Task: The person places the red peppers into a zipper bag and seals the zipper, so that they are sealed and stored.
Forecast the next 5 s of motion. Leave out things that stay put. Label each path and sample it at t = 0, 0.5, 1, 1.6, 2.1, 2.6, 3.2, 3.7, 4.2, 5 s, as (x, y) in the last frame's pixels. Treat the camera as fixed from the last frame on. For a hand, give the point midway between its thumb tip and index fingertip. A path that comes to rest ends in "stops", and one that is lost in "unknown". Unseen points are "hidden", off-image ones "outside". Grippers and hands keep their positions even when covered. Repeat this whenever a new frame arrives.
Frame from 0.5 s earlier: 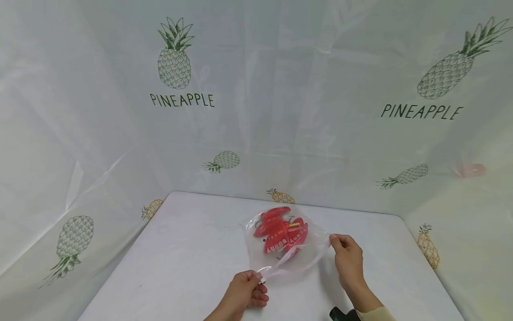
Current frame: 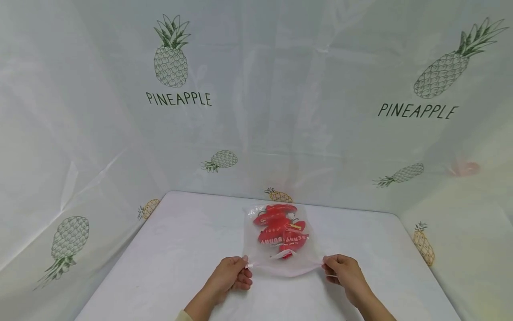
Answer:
right hand: (328, 264) (329, 271) (327, 266) (320, 266) (272, 268) (245, 266) (242, 268) (245, 268) (253, 265) (255, 267)

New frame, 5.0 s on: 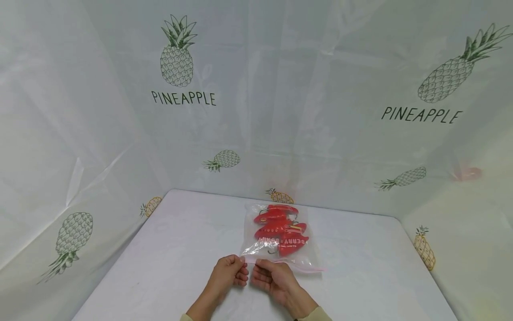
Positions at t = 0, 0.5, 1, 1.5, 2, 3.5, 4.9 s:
right hand: (256, 266) (259, 267) (266, 263) (272, 265) (278, 265) (291, 266) (306, 268)

